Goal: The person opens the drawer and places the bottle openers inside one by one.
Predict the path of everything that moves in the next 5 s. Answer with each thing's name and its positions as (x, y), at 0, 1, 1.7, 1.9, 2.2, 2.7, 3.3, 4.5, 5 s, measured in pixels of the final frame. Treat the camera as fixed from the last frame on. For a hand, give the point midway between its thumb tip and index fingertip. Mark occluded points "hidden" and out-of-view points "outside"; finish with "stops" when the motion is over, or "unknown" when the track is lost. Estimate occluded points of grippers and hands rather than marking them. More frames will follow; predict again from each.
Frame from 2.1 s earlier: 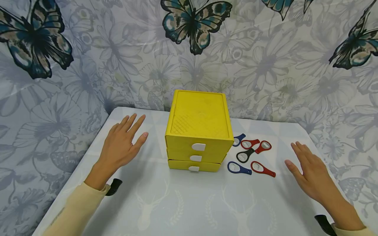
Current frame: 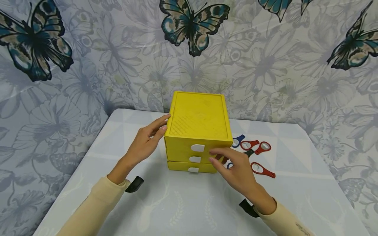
yellow plastic drawer with white handle: (198, 146) (198, 145) (198, 148) (198, 151) (199, 154) (198, 157) (197, 163) (197, 167) (197, 167)
right hand: (210, 158) (203, 152) (203, 157) (204, 161) (203, 166) (203, 178) (202, 192) (217, 208) (240, 201)

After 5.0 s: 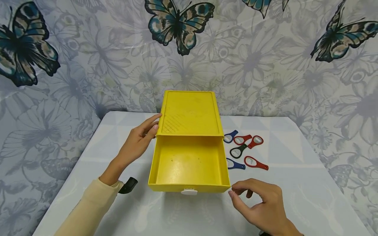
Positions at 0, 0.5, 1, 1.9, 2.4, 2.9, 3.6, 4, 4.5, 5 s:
red bottle opener: (255, 163) (255, 163) (255, 163) (255, 163) (255, 163) (254, 162) (249, 152) (243, 149) (239, 145) (234, 144)
right hand: (231, 193) (242, 174) (253, 167) (256, 167) (255, 167) (256, 167) (250, 158) (246, 156) (243, 152) (241, 152)

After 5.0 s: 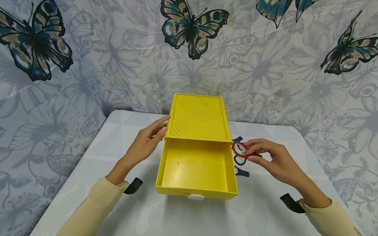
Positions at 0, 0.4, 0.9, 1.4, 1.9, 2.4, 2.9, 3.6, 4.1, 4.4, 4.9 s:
red bottle opener: (246, 151) (246, 150) (233, 150) (212, 154) (195, 158) (186, 160) (182, 165) stops
right hand: (250, 159) (249, 158) (236, 158) (215, 162) (197, 166) (186, 167) (182, 171) (180, 169) (182, 167) (188, 159) (208, 141)

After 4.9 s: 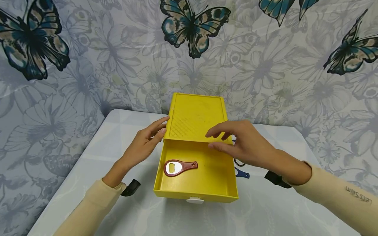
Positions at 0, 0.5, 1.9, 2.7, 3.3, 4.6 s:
right hand: (208, 143) (225, 129) (255, 137) (243, 167) (239, 173) (239, 174)

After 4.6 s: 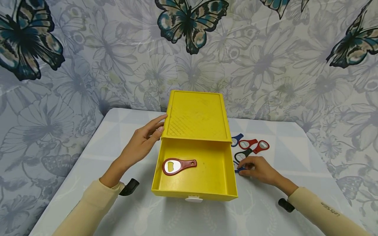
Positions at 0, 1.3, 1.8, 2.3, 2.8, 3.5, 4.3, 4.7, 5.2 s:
blue bottle opener: (239, 170) (244, 141) (246, 134) (245, 131) (241, 133) (224, 144) (203, 162) (199, 164) (200, 161)
right hand: (240, 172) (248, 146) (249, 140) (249, 137) (245, 140) (229, 150) (207, 169) (202, 171) (200, 168)

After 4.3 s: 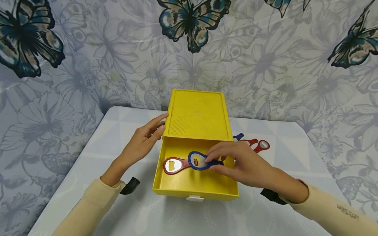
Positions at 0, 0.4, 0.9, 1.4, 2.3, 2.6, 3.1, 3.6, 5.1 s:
yellow plastic drawer with white handle: (196, 169) (196, 169) (196, 169) (196, 169) (196, 169) (196, 169) (196, 169) (196, 169) (196, 159)
blue bottle opener: (205, 162) (201, 164) (201, 161) (200, 154) stops
right hand: (209, 168) (204, 170) (201, 168) (201, 160) (205, 168) (208, 189) (211, 224) (207, 215) (201, 183)

